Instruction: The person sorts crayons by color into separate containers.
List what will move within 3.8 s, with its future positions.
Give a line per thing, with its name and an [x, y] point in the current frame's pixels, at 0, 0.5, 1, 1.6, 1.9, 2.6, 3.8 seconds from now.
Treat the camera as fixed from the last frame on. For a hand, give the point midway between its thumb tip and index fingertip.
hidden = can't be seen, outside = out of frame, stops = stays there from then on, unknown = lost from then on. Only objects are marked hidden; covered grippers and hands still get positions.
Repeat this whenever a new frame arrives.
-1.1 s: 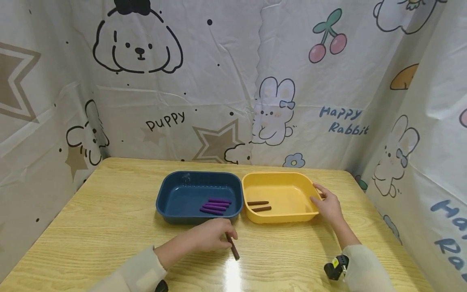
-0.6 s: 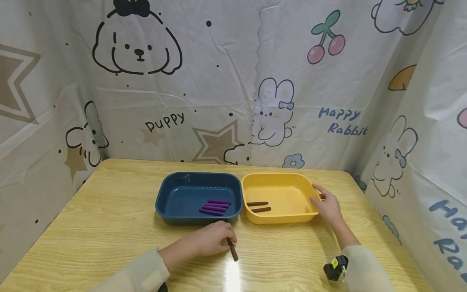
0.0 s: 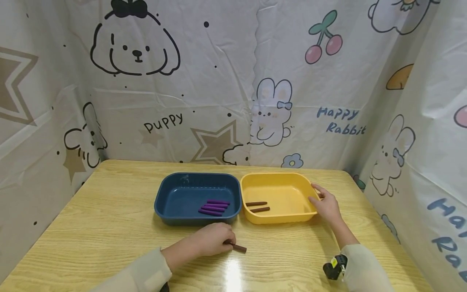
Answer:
brown crayon: [236, 247] [245, 236] [252, 215] [258, 191] [259, 188] [260, 191] [253, 201]
left hand: [232, 244] [240, 235] [248, 216] [255, 192] [255, 189] [258, 192] [254, 186]

